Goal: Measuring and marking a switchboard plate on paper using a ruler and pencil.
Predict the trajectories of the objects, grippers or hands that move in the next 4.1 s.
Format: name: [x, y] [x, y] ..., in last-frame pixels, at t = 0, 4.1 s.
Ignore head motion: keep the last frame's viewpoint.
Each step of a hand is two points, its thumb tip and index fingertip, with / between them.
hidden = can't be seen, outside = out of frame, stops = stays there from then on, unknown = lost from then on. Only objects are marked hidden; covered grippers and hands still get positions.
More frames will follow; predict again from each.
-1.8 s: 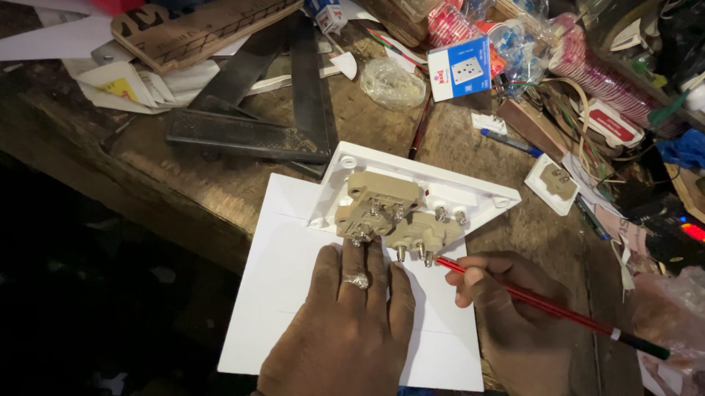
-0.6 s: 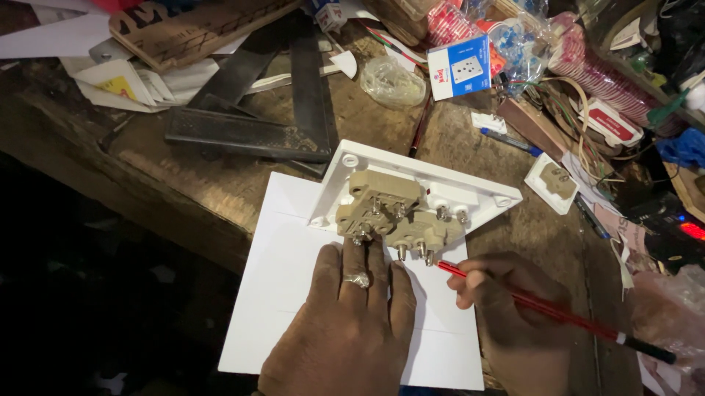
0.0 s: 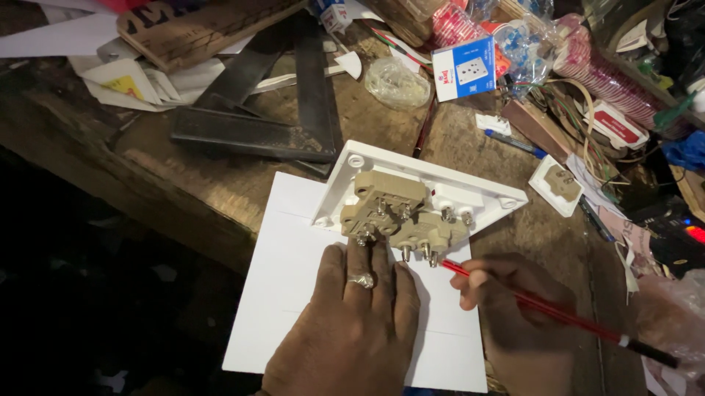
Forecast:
red pencil: [556, 312] [412, 299]
right hand: [476, 266]/[468, 271] [374, 282]/[377, 272]

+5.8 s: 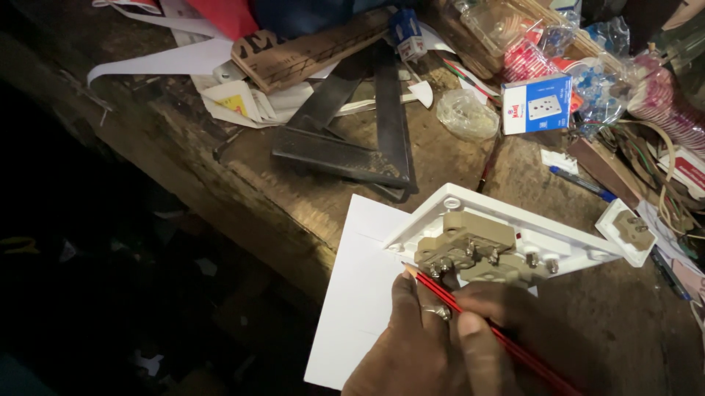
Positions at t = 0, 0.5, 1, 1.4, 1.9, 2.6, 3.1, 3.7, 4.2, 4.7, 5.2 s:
white switchboard plate with sockets: hidden hidden [497, 241] [484, 245] [612, 255] [620, 283] stops
red pencil: [496, 333] [485, 335] [487, 316] [649, 280] outside [518, 332] [522, 326] [532, 328] stops
metal try square ruler: [391, 143] [391, 143] [391, 143] [391, 143] [391, 143] [391, 143] [414, 144] [440, 300] [442, 292] [445, 286] [447, 284]
right hand: [467, 315]/[459, 308] [453, 312]/[454, 304] [567, 329]/[557, 315] [622, 245]/[603, 223] outside/[690, 264] [509, 374]/[500, 336] [513, 362]/[507, 322] [492, 395]/[518, 323] outside/[519, 320] [483, 388]/[512, 314] [483, 390]/[514, 309]

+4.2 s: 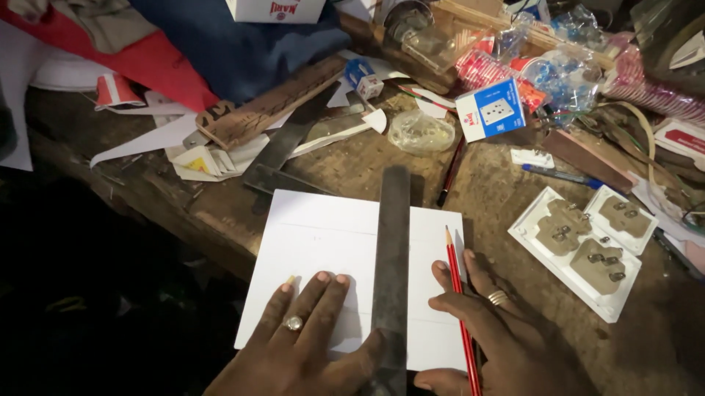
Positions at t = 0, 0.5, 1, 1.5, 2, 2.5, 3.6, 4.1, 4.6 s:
red pencil: [462, 311] [462, 308] [459, 307] [460, 308] [472, 333] [452, 355] [456, 357] [466, 270] [475, 322]
metal try square ruler: [390, 288] [392, 282] [394, 280] [396, 282] [396, 281] [395, 281] [400, 286] [388, 294] [298, 220]
left hand: [361, 370]/[378, 333] [360, 368]/[376, 329] [358, 369]/[372, 331] [355, 369]/[374, 331] [357, 370]/[375, 329] [355, 366]/[379, 323] [351, 373]/[371, 333] [333, 379]/[350, 330] [266, 298]/[257, 264]
right hand: [425, 381]/[442, 303] [422, 374]/[439, 298] [418, 375]/[437, 293] [418, 377]/[438, 292] [485, 370]/[480, 324] [475, 392]/[460, 372] [480, 370]/[479, 359] [433, 318]/[440, 242] [428, 381]/[456, 329]

